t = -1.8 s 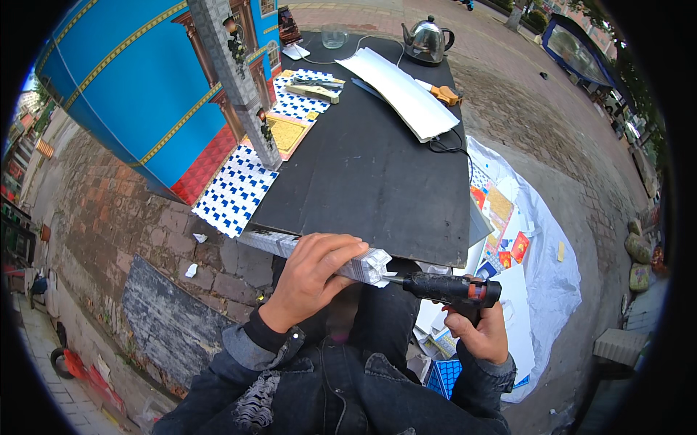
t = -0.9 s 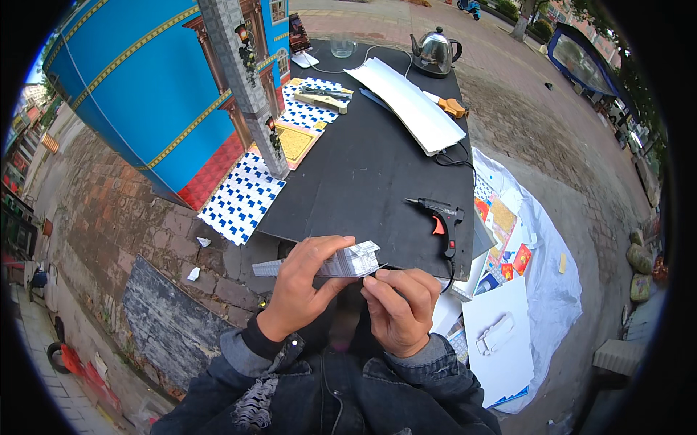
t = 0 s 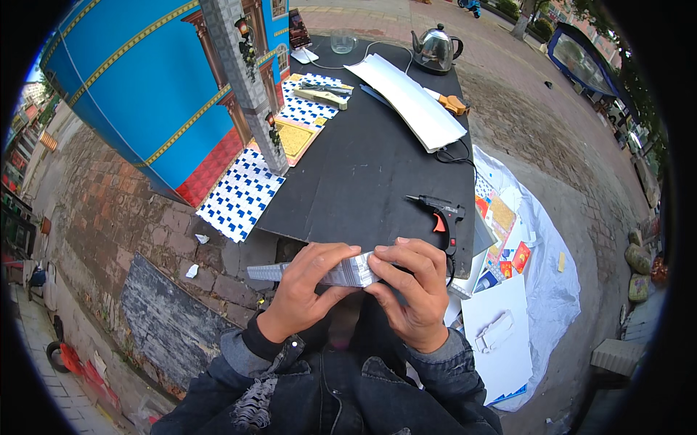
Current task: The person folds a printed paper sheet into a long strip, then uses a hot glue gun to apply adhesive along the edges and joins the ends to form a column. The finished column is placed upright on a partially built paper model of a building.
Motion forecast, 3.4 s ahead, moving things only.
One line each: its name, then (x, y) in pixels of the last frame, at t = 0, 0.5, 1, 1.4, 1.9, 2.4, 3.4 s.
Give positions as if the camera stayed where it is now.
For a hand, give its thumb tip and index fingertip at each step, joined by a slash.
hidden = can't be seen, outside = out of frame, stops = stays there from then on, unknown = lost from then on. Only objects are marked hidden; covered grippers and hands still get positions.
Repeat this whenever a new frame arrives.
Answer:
grey brick-patterned paper column: (321, 272) (314, 265) (308, 264) (303, 260) (306, 260) (310, 261) hidden
black hot glue gun: (442, 214) (444, 213) (454, 216) (435, 277) (439, 275) (434, 288) (434, 288)
right hand: (364, 285)/(370, 257) (441, 229)/(456, 226) (461, 229)/(452, 227) (431, 302)/(422, 286) (427, 300)/(424, 292) (424, 313)/(420, 299) (424, 309)/(417, 304)

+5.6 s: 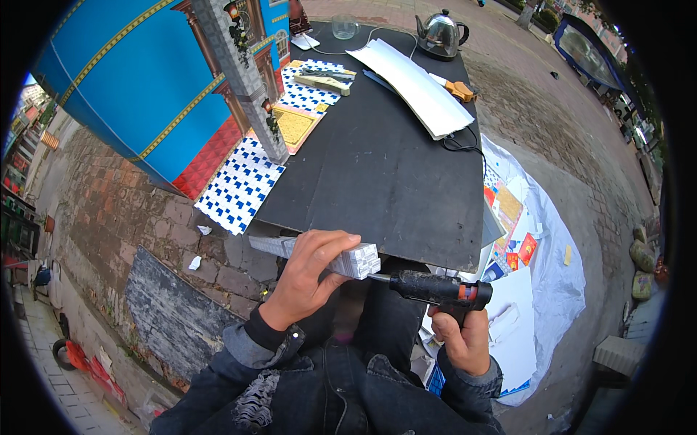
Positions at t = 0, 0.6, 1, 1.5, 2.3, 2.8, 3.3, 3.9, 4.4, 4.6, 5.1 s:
grey brick-patterned paper column: (316, 254) (318, 256) (316, 256) (314, 255) (316, 254) (279, 248) (290, 116) (465, 72) (422, 26) (423, 18) (504, 54)
black hot glue gun: (444, 290) (457, 274) (455, 278) (448, 295) (446, 282) (466, 185) (460, 190) (453, 196) stops
left hand: (353, 274)/(357, 238) (354, 277)/(358, 241) (353, 276)/(359, 241) (353, 275)/(357, 239) (348, 273)/(349, 238) (374, 303)/(412, 271) (384, 268)/(384, 259) (414, 199)/(420, 192) (400, 160)/(365, 144) (387, 157)/(363, 135) (315, 122)/(312, 118)
right hand: (431, 319)/(433, 304) (443, 298)/(441, 285) (441, 307)/(441, 295) (431, 325)/(438, 306) (433, 305)/(431, 295) (466, 193)/(469, 222) (359, 213)/(362, 181) (473, 146)/(413, 113) (382, 144)/(397, 126) (375, 131)/(388, 117) (437, 132)/(448, 123)

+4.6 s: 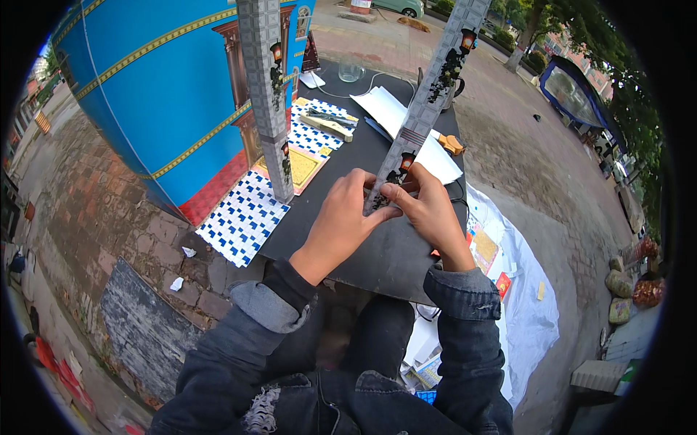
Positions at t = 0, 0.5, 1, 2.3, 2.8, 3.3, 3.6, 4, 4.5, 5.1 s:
grey brick-patterned paper column: (438, 87) (501, 126) (448, 107) (328, 134) stops
blue paper model building: (185, 103) (180, 106) (205, 114) (224, 149) stops
left hand: (390, 209)/(370, 187) (316, 163)/(313, 159) (304, 197)/(305, 196) (325, 194)/(316, 181) (325, 196)/(315, 182) (325, 199)/(315, 185) stops
right hand: (383, 186)/(393, 172) (436, 191)/(444, 181) (405, 164)/(409, 146) (329, 170)/(322, 156) (330, 173)/(322, 161) (333, 176)/(323, 162) (329, 174)/(322, 164) stops

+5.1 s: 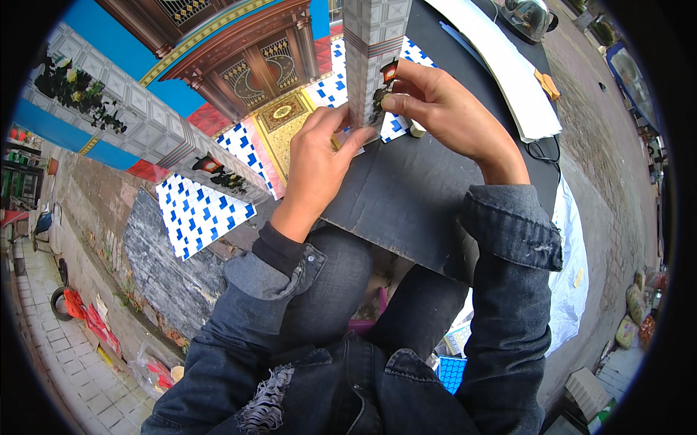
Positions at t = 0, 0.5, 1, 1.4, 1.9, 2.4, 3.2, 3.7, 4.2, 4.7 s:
grey brick-patterned paper column: (375, 38) (377, 38) (375, 33) (370, 11) (365, 5) outside outside outside stops
right hand: (378, 98)/(363, 80) (380, 99)/(366, 81) (389, 90)/(378, 40) outside outside outside unknown

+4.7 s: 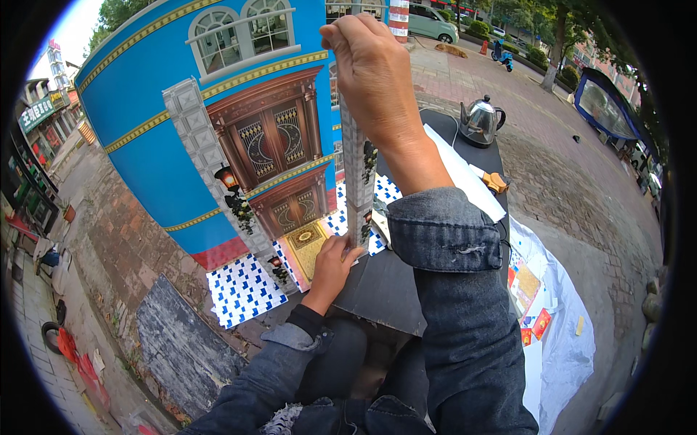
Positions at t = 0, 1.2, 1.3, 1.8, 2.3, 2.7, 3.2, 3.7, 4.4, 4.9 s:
left hand: (358, 249)/(349, 238) (361, 251)/(351, 240) (360, 250)/(351, 240) (360, 250)/(351, 240) (360, 251)/(351, 240) (360, 250)/(351, 239) (351, 247)/(333, 225) (365, 306)/(364, 299) (334, 304)/(326, 275) (342, 300)/(326, 273)
right hand: (321, 38)/(327, 39) (320, 44)/(332, 46) (322, 46)/(334, 49) (323, 48)/(333, 50) (321, 45)/(333, 49) (311, 46)/(321, 44) (422, 246)/(433, 225) (403, 322)/(408, 307) (343, 293)/(335, 268) (345, 292)/(338, 267)

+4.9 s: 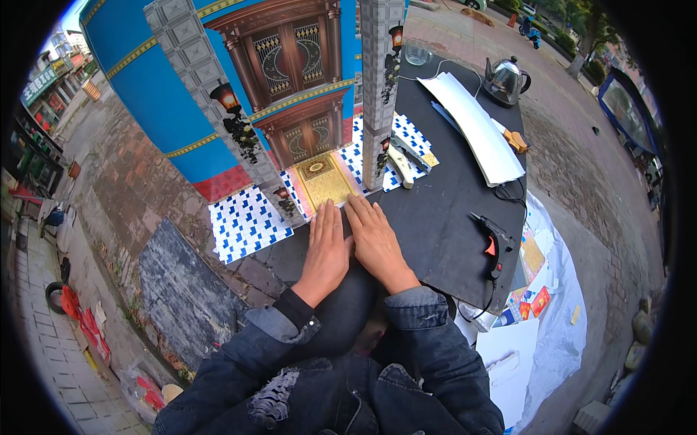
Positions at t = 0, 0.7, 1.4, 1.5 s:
cream and metal stapler: (400, 164) (397, 159) (440, 153) (440, 153)
left hand: (350, 240)/(335, 208) (361, 202)/(360, 188) (360, 190)/(362, 180) (361, 190)/(363, 180)
right hand: (354, 231)/(349, 203) (399, 175)/(419, 158) (427, 171)/(465, 165) (427, 170)/(462, 163)

